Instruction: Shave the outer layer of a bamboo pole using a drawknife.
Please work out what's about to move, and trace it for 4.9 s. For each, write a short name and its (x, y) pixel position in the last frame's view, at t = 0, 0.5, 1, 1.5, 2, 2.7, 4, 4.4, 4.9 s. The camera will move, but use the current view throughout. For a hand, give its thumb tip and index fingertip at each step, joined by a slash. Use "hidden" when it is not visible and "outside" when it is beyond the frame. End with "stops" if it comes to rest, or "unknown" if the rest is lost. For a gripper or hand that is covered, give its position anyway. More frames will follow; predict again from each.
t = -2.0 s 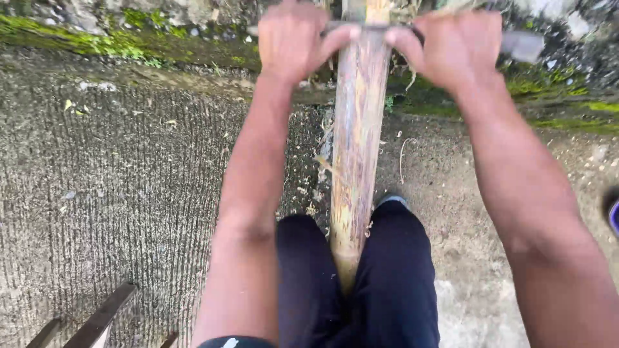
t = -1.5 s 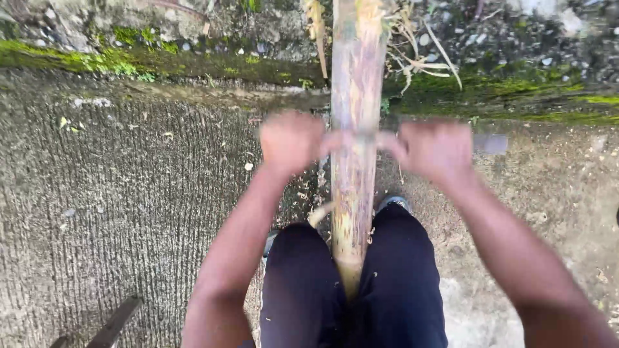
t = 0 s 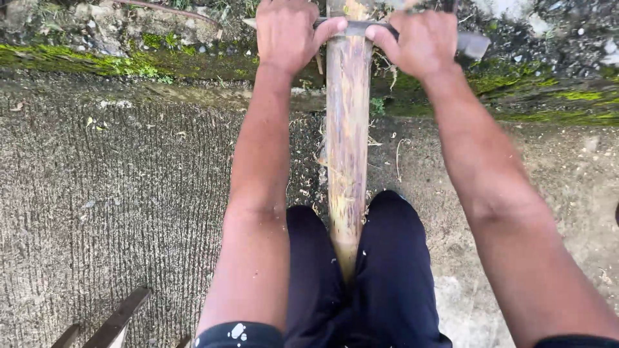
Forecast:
long metal knife: (364, 30) (362, 66) (351, 139) (357, 110) (367, 47) (368, 80) (359, 175) (365, 199) (363, 183)
left hand: (349, 32)/(308, 35) (344, 75)/(304, 77) (334, 137)/(301, 140) (339, 109)/(304, 113) (347, 51)/(310, 58) (355, 86)/(316, 88) (345, 180)/(313, 181) (320, 203)/(313, 193) (315, 179)/(306, 181)
right hand: (373, 43)/(401, 46) (365, 77)/(396, 84) (358, 136)/(390, 140) (359, 112)/(396, 121) (366, 57)/(402, 67) (371, 89)/(397, 99) (363, 180)/(384, 182) (383, 209)/(391, 203) (377, 182)/(390, 186)

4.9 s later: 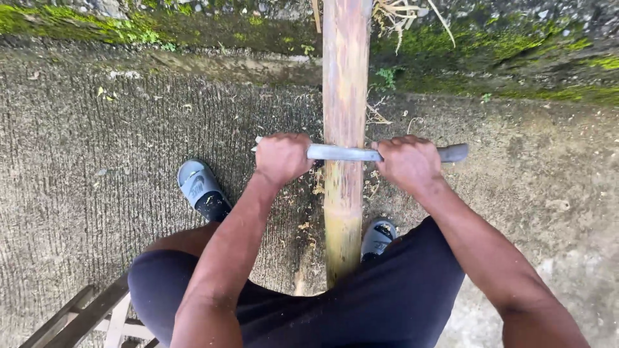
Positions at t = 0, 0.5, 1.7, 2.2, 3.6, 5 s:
long metal knife: (360, 155) (363, 97) (351, 191) (352, 176) (360, 144) (355, 138)
left hand: (311, 150)/(302, 151) (309, 97)/(302, 96) (303, 189)/(298, 190) (309, 174)/(297, 173) (342, 134)/(310, 128) (336, 141)/(311, 122)
right hand: (374, 154)/(388, 159) (385, 100)/(398, 109) (370, 200)/(380, 197) (367, 180)/(382, 178) (367, 145)/(396, 157) (369, 149)/(387, 159)

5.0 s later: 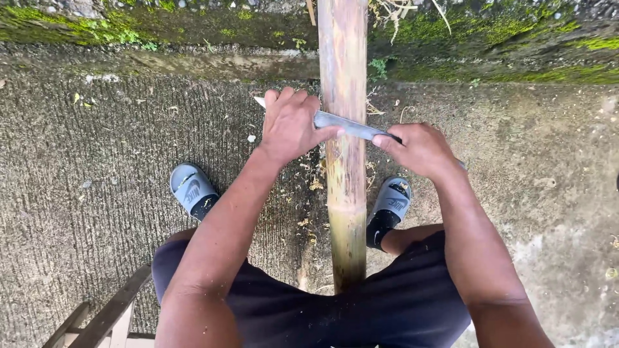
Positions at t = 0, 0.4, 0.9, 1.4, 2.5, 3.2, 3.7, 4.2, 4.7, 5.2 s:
long metal knife: (360, 130) (355, 109) (349, 94) (360, 118) (349, 67) (352, 124) (348, 45) outside (353, 52) (365, 113)
left hand: (341, 135)/(314, 116) (333, 120)/(303, 105) (325, 108)/(299, 104) (337, 115)/(312, 104) (329, 76)/(302, 66) (335, 127)/(310, 121) (329, 47)/(303, 44) outside (328, 60)/(304, 58) (339, 111)/(318, 104)
right hand: (374, 141)/(392, 150) (367, 118)/(388, 127) (362, 108)/(388, 116) (373, 127)/(394, 130) (368, 84)/(393, 96) (371, 133)/(395, 143) (369, 59)/(395, 68) outside (374, 74)/(404, 86) (380, 110)/(407, 119)

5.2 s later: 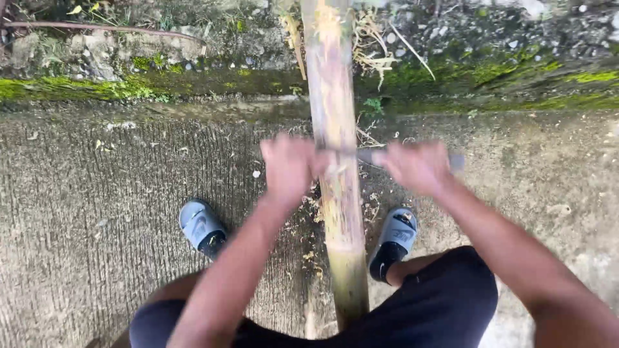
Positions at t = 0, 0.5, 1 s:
long metal knife: (360, 154) (365, 204) (357, 142)
left hand: (334, 154)/(315, 147) (336, 195)/(325, 200) (339, 143)/(315, 141)
right hand: (374, 151)/(402, 158) (385, 199)/(408, 202) (373, 145)/(396, 152)

